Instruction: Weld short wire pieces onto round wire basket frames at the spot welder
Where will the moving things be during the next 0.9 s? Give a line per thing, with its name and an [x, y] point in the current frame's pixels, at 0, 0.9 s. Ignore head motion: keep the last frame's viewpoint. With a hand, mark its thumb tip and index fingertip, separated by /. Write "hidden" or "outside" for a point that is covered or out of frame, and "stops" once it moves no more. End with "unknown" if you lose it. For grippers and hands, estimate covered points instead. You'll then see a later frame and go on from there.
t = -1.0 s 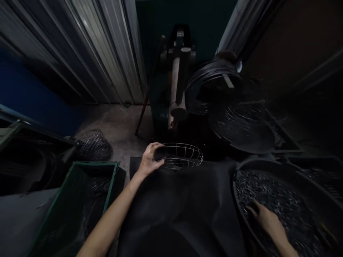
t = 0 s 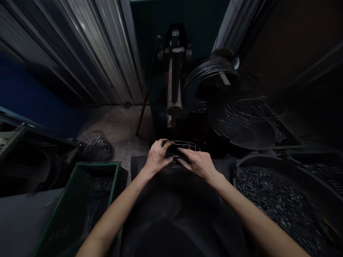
round wire basket frame: [181, 153] [174, 147]
left hand: [170, 156]/[175, 144] [165, 150]/[168, 138]
right hand: [180, 157]/[177, 149] [177, 150]/[173, 150]

